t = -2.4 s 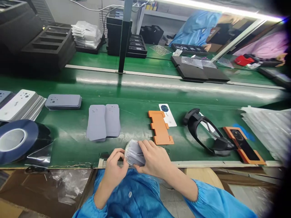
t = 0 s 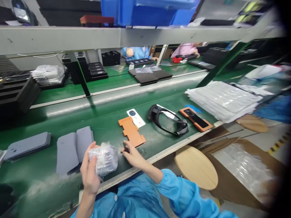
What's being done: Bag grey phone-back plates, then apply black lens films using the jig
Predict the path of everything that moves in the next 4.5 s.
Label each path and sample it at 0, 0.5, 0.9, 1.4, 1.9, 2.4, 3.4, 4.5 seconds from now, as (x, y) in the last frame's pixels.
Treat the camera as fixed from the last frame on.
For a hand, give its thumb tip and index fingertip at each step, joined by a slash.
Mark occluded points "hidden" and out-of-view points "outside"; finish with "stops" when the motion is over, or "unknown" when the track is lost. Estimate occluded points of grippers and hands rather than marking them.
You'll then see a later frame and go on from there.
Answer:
stack of phone-back plates in clear plastic bag: (104, 159) (103, 164) (101, 168) (100, 173) (100, 167) (98, 168) (97, 170) (101, 171)
black tweezers: (126, 150) (141, 144) (153, 140) stops
right hand: (122, 152)/(121, 142) (153, 138)/(150, 126) (142, 141)/(140, 131) (107, 184)/(103, 162) (104, 179)/(104, 156) (103, 178)/(102, 158) (101, 179)/(102, 163) (99, 180)/(99, 166)

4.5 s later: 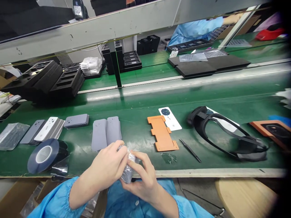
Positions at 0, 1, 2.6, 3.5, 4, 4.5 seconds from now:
stack of phone-back plates in clear plastic bag: (127, 165) (134, 161) (131, 169) (139, 160) (134, 153) (136, 152)
left hand: (125, 154)/(125, 159) (95, 141)/(93, 144) (136, 194)/(124, 166) (126, 138)/(131, 139) (148, 167)/(119, 147) (140, 163)/(132, 144)
right hand: (124, 171)/(127, 160) (134, 172)/(140, 162) (142, 149)/(132, 157) (152, 167)/(152, 165) (147, 160)/(148, 164) (145, 161)/(143, 161)

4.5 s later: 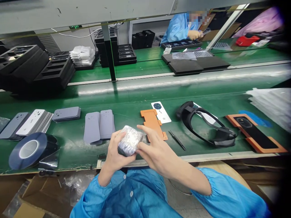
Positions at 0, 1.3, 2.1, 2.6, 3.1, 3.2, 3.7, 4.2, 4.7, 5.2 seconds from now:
stack of phone-back plates in clear plastic bag: (130, 141) (120, 142) (123, 143) (122, 141) (122, 141) (122, 141) (122, 139) (118, 136) (120, 141) (120, 146)
left hand: (133, 152)/(126, 134) (127, 152)/(110, 130) (137, 146)/(121, 133) (117, 146)/(118, 139) (117, 144)/(119, 147) (117, 144)/(118, 148) (114, 139)/(116, 143) (110, 139)/(112, 140) (116, 142)/(109, 145) (109, 145)/(107, 154)
right hand: (139, 148)/(137, 149) (129, 140)/(130, 139) (130, 134)/(131, 140) (127, 138)/(123, 139) (126, 136)/(123, 138) (121, 143)/(123, 139) (117, 145)/(122, 138) (119, 138)/(125, 121) (116, 152)/(126, 132) (115, 157)/(124, 138)

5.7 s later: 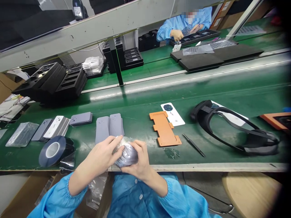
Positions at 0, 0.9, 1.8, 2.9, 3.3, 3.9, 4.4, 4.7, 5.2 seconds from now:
stack of phone-back plates in clear plastic bag: (126, 153) (122, 150) (142, 211) (135, 213) (134, 211) (133, 210) (135, 207) (137, 206) (136, 204)
left hand: (122, 148)/(123, 137) (109, 136)/(111, 137) outside/(148, 187) (136, 198)/(142, 191) (136, 198)/(141, 187) (133, 195)/(137, 184) (132, 197)/(139, 184) (135, 201)/(139, 186) (138, 188)/(139, 177)
right hand: (121, 163)/(130, 144) (128, 161)/(129, 136) (151, 182)/(143, 174) (154, 194)/(152, 203) (146, 195)/(144, 194) (148, 177)/(149, 189) (145, 171)/(149, 184) (148, 168)/(140, 175) (138, 173)/(147, 186)

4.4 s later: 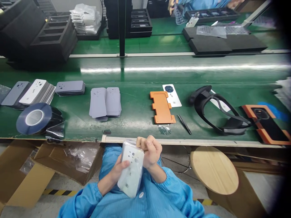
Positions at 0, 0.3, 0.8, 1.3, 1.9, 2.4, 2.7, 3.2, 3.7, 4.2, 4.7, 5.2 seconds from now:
stack of phone-back plates in clear plastic bag: (131, 169) (132, 168) (132, 167) (134, 167) (136, 171) (136, 168) (134, 165) (133, 163) (131, 162) (134, 158) (136, 158) (137, 158)
left hand: (128, 162)/(132, 153) (129, 165)/(132, 154) (134, 155)/(134, 147) (133, 158)/(137, 151) (137, 161)/(138, 155) (138, 156)/(138, 151) (134, 151)/(132, 149) (136, 158)/(129, 148) (136, 160)/(127, 149) (139, 165)/(127, 150) (140, 165)/(130, 148) (141, 166)/(131, 149)
right hand: (147, 140)/(148, 151) (149, 138)/(139, 144) (137, 142)/(143, 153) (143, 147)/(144, 158) (144, 157)/(146, 166) (141, 147)/(143, 157) (142, 162)/(149, 170) (135, 167)/(142, 180) (142, 164)/(145, 170) (148, 162)/(141, 153) (150, 163)/(143, 158) (153, 163)/(151, 167)

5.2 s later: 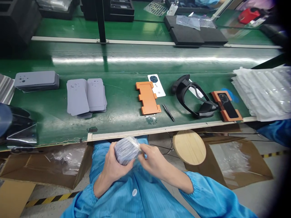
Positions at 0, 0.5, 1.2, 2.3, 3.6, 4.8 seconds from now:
stack of phone-back plates in clear plastic bag: (127, 151) (126, 152) (124, 152) (133, 153) (125, 158) (129, 175)
left hand: (132, 159)/(120, 143) (129, 159)/(122, 140) (127, 164)/(123, 139) (136, 165)/(129, 143) (127, 160)/(125, 144) (130, 198)/(126, 158)
right hand: (142, 154)/(141, 158) (141, 157)/(139, 161) (143, 159)/(149, 161) (145, 159)/(143, 161) (131, 147)/(136, 155) (143, 172)/(134, 159)

